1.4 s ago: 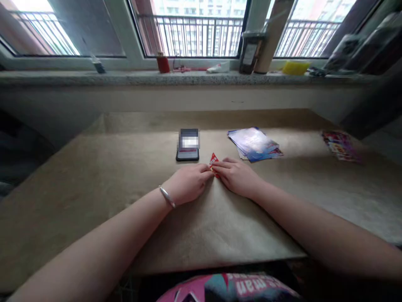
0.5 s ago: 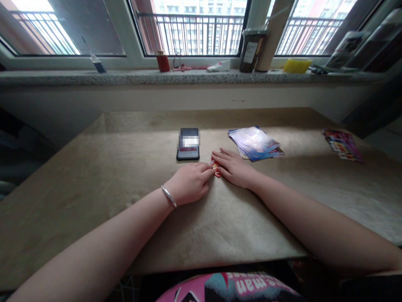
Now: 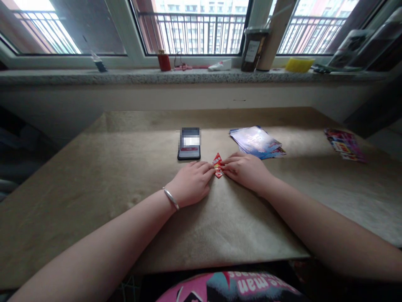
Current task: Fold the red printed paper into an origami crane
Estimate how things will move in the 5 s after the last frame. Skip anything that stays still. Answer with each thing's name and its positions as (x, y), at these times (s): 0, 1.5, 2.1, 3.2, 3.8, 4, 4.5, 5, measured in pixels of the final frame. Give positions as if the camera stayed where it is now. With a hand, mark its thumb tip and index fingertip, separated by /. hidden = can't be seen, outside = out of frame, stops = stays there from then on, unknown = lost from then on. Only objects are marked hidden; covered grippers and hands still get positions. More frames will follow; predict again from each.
red printed origami paper: (218, 166) (218, 171) (218, 173) (216, 174) stops
left hand: (208, 183)/(218, 171) (213, 175)/(213, 174) (211, 171)/(208, 171) (208, 172)/(211, 171) (211, 173)/(210, 175) (210, 172)/(208, 174) (201, 172)/(199, 174) (199, 170)/(195, 173)
right hand: (223, 170)/(221, 172) (226, 172)/(227, 173) (229, 172)/(228, 173) (223, 173)/(223, 174) (218, 173)/(221, 176) (223, 174)/(224, 175) (229, 175)/(229, 175) (230, 174)/(230, 175)

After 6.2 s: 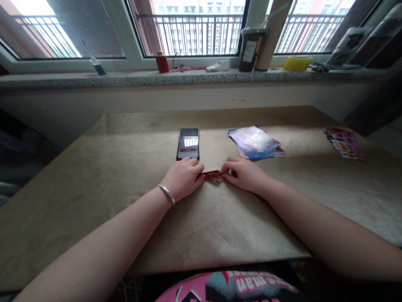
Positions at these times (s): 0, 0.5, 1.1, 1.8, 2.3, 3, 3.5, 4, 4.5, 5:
left hand: (204, 175)/(199, 176) (205, 171)/(206, 172) (207, 175)/(209, 175) (209, 176)/(208, 176) (206, 175)/(206, 177) (204, 178)/(206, 178) (197, 179)/(201, 180) (196, 179)/(199, 180) (204, 180)/(210, 176) (211, 183)/(212, 176)
right hand: (224, 175)/(223, 175) (223, 173)/(225, 176) (224, 170)/(220, 164) (219, 178)/(219, 177) (221, 173)/(219, 175) (223, 175)/(218, 178) (229, 175)/(222, 179) (228, 173)/(221, 173) (223, 175)/(218, 175) (215, 182)/(214, 176)

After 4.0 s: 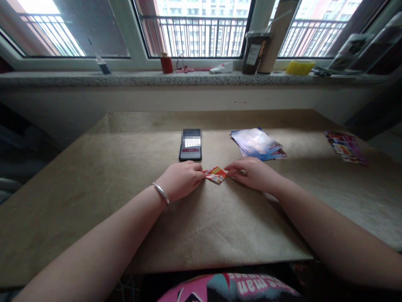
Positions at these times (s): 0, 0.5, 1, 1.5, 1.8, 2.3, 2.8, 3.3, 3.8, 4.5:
red printed origami paper: (217, 174) (221, 178) (221, 181) (219, 179) (219, 178) (220, 168) stops
left hand: (201, 178)/(204, 179) (209, 179)/(215, 175) (216, 182)/(217, 176) (216, 181)/(211, 177) (215, 184)/(212, 177) (213, 180)/(221, 175) (212, 182)/(223, 179) (211, 186)/(224, 181) (211, 181)/(221, 178) (212, 178)/(215, 179)
right hand: (233, 174)/(225, 173) (228, 175)/(223, 175) (219, 182)/(219, 176) (220, 178)/(218, 174) (220, 184)/(218, 174) (221, 172)/(220, 169) (225, 174)/(220, 175) (225, 169)/(220, 166) (226, 169)/(220, 164) (224, 172)/(225, 167)

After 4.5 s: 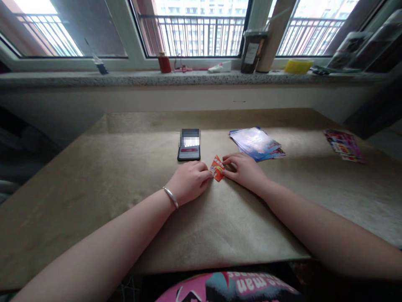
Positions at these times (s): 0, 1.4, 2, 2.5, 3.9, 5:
left hand: (209, 179)/(212, 179) (209, 176)/(211, 160) (208, 175)/(211, 171) (210, 175)/(210, 172) (206, 176)/(212, 178) (207, 179)/(215, 181)
right hand: (222, 172)/(223, 167) (219, 174)/(218, 167) (220, 172)/(217, 171) (219, 172)/(223, 173) (223, 174)/(219, 178) (221, 176)/(218, 167)

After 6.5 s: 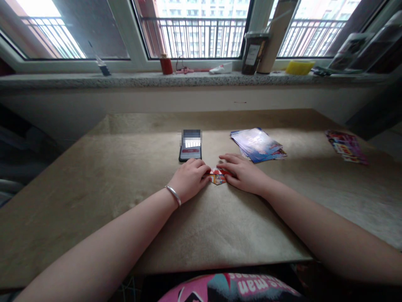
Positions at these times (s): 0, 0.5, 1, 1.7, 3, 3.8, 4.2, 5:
left hand: (210, 177)/(210, 173) (211, 180)/(214, 170) (211, 180)/(214, 169) (208, 175)/(213, 172) (214, 185)/(219, 185) (208, 178)/(216, 180) (212, 178)/(213, 175) (212, 178)/(211, 169)
right hand: (226, 176)/(217, 168) (222, 180)/(218, 170) (224, 177)/(224, 177) (224, 174)/(223, 174) (225, 177)/(220, 178) (225, 179)/(230, 176) (223, 179)/(230, 178) (221, 178)/(220, 168)

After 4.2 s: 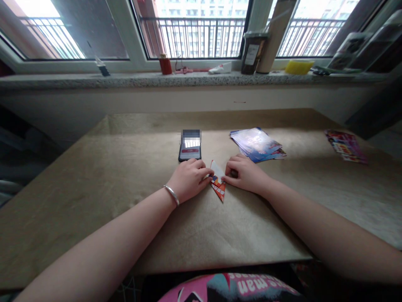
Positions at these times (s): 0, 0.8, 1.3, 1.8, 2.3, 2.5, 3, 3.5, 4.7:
left hand: (212, 178)/(212, 175) (211, 178)/(210, 169) (208, 175)/(211, 165) (209, 174)/(211, 173) (211, 175)/(215, 176) (210, 175)/(215, 176) (210, 179)/(215, 177) (205, 178)/(211, 178) (211, 187)/(219, 181)
right hand: (223, 179)/(229, 177) (221, 177)/(220, 167) (221, 173)/(221, 169) (220, 173)/(219, 174) (221, 175)/(215, 177) (220, 175)/(215, 177) (222, 177)/(217, 178) (227, 177)/(223, 180) (225, 175)/(222, 176)

